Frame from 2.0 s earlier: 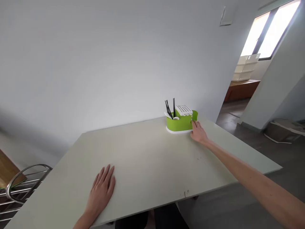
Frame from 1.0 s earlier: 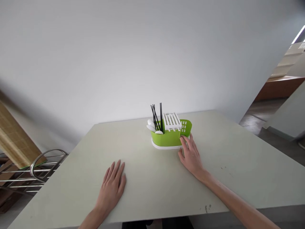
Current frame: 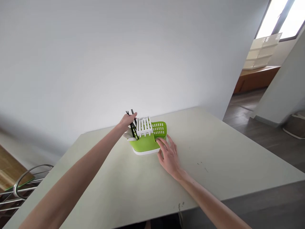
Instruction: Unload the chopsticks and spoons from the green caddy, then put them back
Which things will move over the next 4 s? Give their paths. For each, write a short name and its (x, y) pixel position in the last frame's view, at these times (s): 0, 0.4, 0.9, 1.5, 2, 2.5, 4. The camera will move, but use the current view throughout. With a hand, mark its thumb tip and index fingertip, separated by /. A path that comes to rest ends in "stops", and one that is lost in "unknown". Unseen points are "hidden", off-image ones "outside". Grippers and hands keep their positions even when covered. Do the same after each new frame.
bundle of black chopsticks: (127, 123) (123, 119) (58, 166) (65, 184) (72, 180) (82, 179) (78, 187)
right hand: (162, 150)/(156, 138) (162, 151)/(156, 140) (162, 154)/(157, 143) (163, 156)/(158, 144) stops

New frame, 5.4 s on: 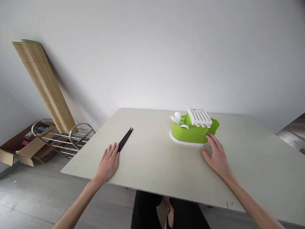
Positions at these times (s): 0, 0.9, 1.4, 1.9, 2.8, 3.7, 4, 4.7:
white soup spoon: (184, 127) (184, 127) (185, 120) (139, 131) (133, 143) (156, 127) stops
left hand: (119, 155)/(119, 145) (160, 136)/(162, 127) (182, 119)/(186, 118) (135, 119)/(136, 120) (138, 132)/(138, 132) (182, 119)/(180, 114) (179, 117)/(177, 113) (186, 116)/(182, 114)

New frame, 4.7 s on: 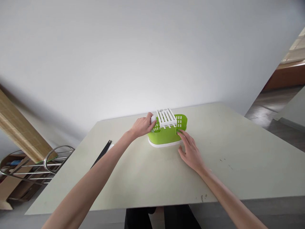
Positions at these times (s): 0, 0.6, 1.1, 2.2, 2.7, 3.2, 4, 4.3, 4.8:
green utensil caddy: (166, 131) (166, 131) (166, 131) (166, 131) (166, 131) (166, 131) (166, 131) (166, 131) (148, 131)
pair of white soup spoons: (153, 120) (147, 119) (115, 140) (114, 169) (113, 173) (116, 163) stops
left hand: (155, 121)/(153, 120) (146, 108)/(142, 108) (113, 123)/(108, 126) (119, 156)/(116, 158) (125, 149)/(120, 147) (135, 155)/(133, 150) (116, 173)/(111, 164) (115, 173)/(112, 164) (115, 174)/(118, 167)
right hand: (181, 146)/(178, 132) (182, 146)/(178, 132) (182, 148)/(179, 134) (182, 149)/(179, 135) (182, 150)/(179, 135) (182, 151)/(179, 136) (181, 152)/(180, 136) (181, 152)/(179, 137) (162, 147)/(157, 134)

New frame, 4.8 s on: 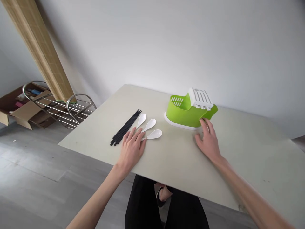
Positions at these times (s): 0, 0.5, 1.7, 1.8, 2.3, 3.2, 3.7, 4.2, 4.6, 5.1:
green utensil caddy: (191, 112) (169, 101) (156, 96) stops
left hand: (145, 139)/(147, 134) (145, 139)/(145, 130) (146, 141)/(144, 133) (145, 142)/(143, 133) (143, 142)/(141, 135) (144, 138)/(142, 136) (145, 141)/(142, 137) (153, 155)/(153, 150) (157, 156)/(154, 160) (157, 157)/(154, 161)
right hand: (198, 134)/(200, 118) (181, 122)/(178, 106) (204, 141)/(202, 131) (210, 147)/(210, 136) (218, 155)/(214, 144) (219, 155)/(215, 144) (219, 155)/(215, 145) stops

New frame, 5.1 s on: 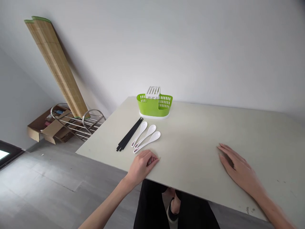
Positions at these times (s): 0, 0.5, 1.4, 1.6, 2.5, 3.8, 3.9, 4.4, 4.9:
green utensil caddy: (154, 105) (154, 105) (154, 106) (154, 106) (183, 109) (207, 112) stops
left hand: (157, 159)/(155, 163) (157, 160)/(155, 163) (155, 159)/(153, 163) (155, 159)/(153, 162) (156, 157)/(154, 160) (124, 138)/(120, 134) (122, 137)/(118, 134) (116, 137)/(114, 136) (118, 137)/(115, 137)
right hand: (220, 157)/(217, 147) (218, 156)/(216, 146) (169, 118)/(164, 108) (171, 118)/(165, 109) (202, 126)/(196, 113) (226, 144)/(231, 129) (227, 146)/(232, 131) (234, 152)/(238, 139) (236, 154)/(241, 143)

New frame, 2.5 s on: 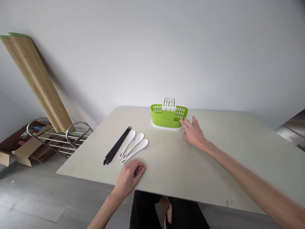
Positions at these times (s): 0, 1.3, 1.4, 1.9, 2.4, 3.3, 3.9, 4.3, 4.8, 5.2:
green utensil caddy: (169, 116) (189, 117) stops
pair of black chopsticks: hidden hidden hidden (113, 144) (113, 146) (106, 146) (106, 141) (147, 142) (170, 144) (171, 147)
left hand: (145, 167)/(143, 171) (112, 151)/(108, 147) (110, 150)/(106, 147) (103, 151)/(102, 151) (106, 150)/(103, 151) (104, 151)/(103, 152) (109, 144)/(106, 147) (149, 159)/(148, 155) (170, 161)/(167, 156) (169, 162)/(167, 159)
right hand: (186, 131)/(180, 120) (208, 146)/(210, 132) (209, 147)/(212, 134) (214, 153)/(217, 140) (217, 154)/(220, 144) (219, 156)/(221, 145) (220, 157)/(221, 145) (203, 161)/(198, 150) (170, 139)/(163, 139) (170, 145)/(165, 147)

